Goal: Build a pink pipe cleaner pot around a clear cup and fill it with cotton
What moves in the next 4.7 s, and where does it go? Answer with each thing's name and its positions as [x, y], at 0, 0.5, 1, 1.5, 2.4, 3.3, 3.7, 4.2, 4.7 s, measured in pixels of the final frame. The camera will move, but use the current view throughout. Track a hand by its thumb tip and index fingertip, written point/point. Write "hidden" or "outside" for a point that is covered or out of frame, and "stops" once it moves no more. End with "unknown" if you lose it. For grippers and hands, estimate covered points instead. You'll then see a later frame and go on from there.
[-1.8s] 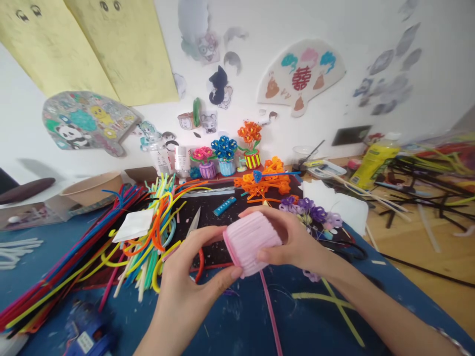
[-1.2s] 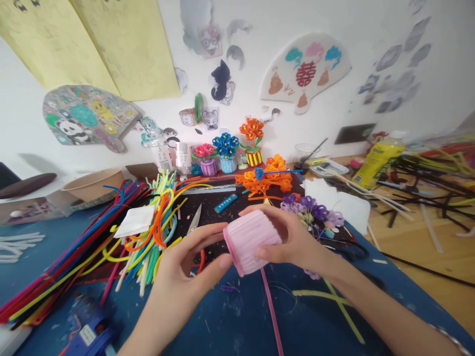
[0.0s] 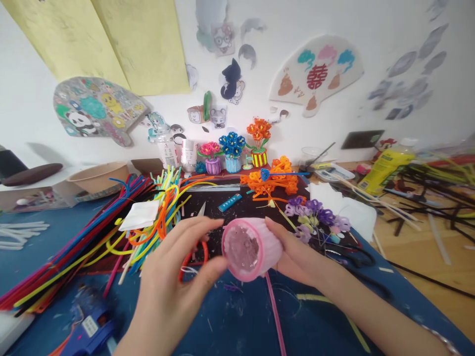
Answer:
pink pipe cleaner pot: [251, 248] [250, 247] [251, 245] [252, 251] [256, 258] [250, 251] [251, 250] [254, 261] [255, 260]
left hand: [224, 250]/[221, 235] [245, 270]/[237, 226] [248, 280]/[231, 216] [245, 278]/[237, 217] [244, 283]/[246, 224] [248, 272]/[229, 215] [246, 270]/[229, 215] [248, 292]/[229, 215] [238, 277]/[236, 215]
right hand: [261, 218]/[239, 235] [256, 223]/[238, 235] [256, 216]/[241, 242] [256, 218]/[257, 267] [255, 220]/[261, 272] [256, 219]/[242, 235] [256, 221]/[240, 231] [253, 223]/[246, 247] [252, 223]/[252, 252]

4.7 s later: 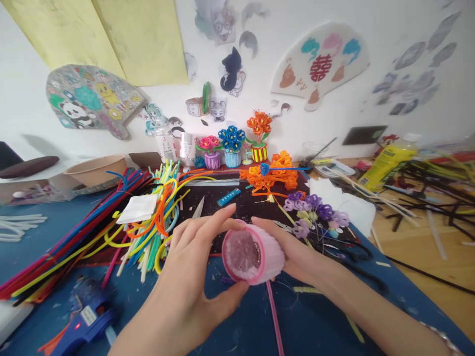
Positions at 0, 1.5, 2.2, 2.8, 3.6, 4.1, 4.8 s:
pink pipe cleaner pot: [252, 254] [252, 241] [253, 234] [249, 238] [252, 235] [252, 234] [249, 223]
left hand: [235, 270]/[233, 208] [241, 274]/[222, 206] [214, 245]/[222, 243] [218, 239]/[224, 248] [217, 249]/[231, 255] [211, 262]/[230, 264] [204, 233]/[201, 217]
right hand: [250, 217]/[249, 246] [262, 208]/[240, 219] [261, 208]/[239, 244] [256, 212]/[235, 249] [262, 208]/[236, 219] [262, 208]/[237, 217] [263, 206]/[228, 230]

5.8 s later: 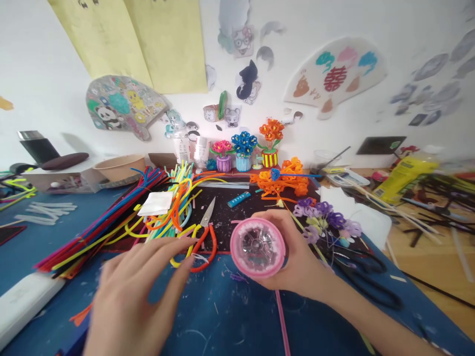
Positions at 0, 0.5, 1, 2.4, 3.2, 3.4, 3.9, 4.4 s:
pink pipe cleaner pot: [258, 248] [252, 266] [258, 267] [263, 265] [257, 267] [255, 267] [257, 253] [268, 220]
right hand: [255, 279]/[257, 222] [259, 293]/[252, 234] [259, 302]/[255, 233] [255, 302]/[262, 233] [250, 296]/[255, 236] [250, 292]/[256, 238] [254, 293]/[248, 224] [284, 236]/[267, 187]

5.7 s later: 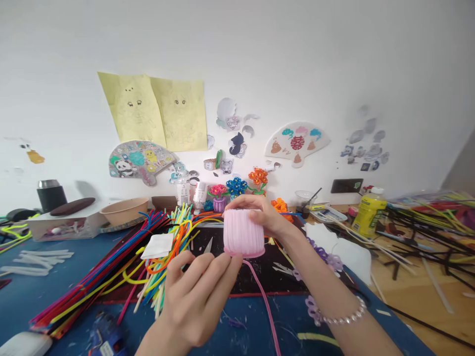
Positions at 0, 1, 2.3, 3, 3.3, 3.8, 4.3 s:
pink pipe cleaner pot: [244, 232] [240, 236] [254, 224] [264, 219] [256, 219] [251, 204] [250, 201]
left hand: [228, 263]/[239, 259] [227, 269]/[230, 268] [226, 268]/[232, 270] [233, 220]/[232, 230] [246, 220]/[243, 231] [238, 214]/[235, 220] [227, 211]/[220, 217]
right hand: [247, 218]/[228, 212] [245, 220]/[227, 212] [259, 210]/[240, 204] [248, 197]/[246, 206] [242, 200]/[243, 207] [252, 212]/[251, 177] [252, 209]/[251, 182]

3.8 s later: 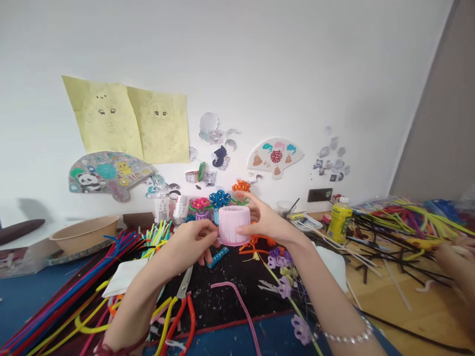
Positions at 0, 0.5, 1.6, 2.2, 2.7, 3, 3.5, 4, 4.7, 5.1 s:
pink pipe cleaner pot: [235, 225] [234, 222] [237, 213] [240, 208] [238, 219] [228, 275] outside outside stops
white folded cotton pad: [125, 277] [125, 277] [125, 277] [125, 277] [125, 277] [125, 277] [125, 277] [133, 275] [233, 320] [224, 306]
left hand: [221, 234]/[219, 241] [210, 231]/[203, 239] [210, 232]/[203, 239] [211, 230]/[204, 239] [210, 229]/[197, 255] [210, 302]/[212, 266] outside/[194, 307] [126, 279]/[114, 281] [206, 342]/[202, 344] [204, 318]/[209, 278]
right hand: [236, 232]/[235, 193] [236, 229]/[235, 199] [247, 202]/[239, 201] [249, 195]/[240, 195] [245, 202]/[235, 205] [237, 244]/[225, 278] [254, 300]/[252, 298] [230, 329]/[218, 328] [239, 324]/[221, 315] [226, 313]/[213, 311]

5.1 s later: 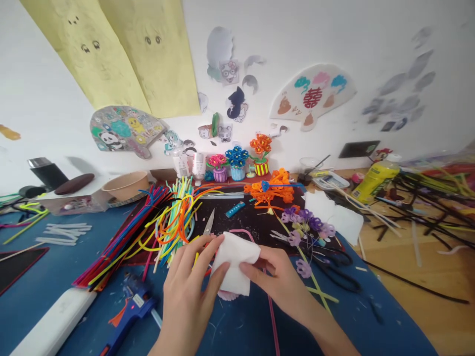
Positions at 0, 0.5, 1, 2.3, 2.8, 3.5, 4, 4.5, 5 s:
left hand: [221, 263]/[223, 238] [226, 260]/[236, 241] [226, 256]/[230, 258] [233, 254]/[236, 253] [229, 250]/[230, 253] [221, 255]/[222, 246] [230, 255]/[226, 249] [234, 256]/[228, 251] [239, 257]/[237, 263]
right hand: [238, 264]/[228, 258] [237, 255]/[230, 260] [238, 258]/[242, 252] [238, 258]/[237, 253] [241, 253]/[240, 254] [246, 246]/[244, 251] [242, 250]/[239, 253] [241, 250]/[238, 253] [239, 256]/[235, 253]

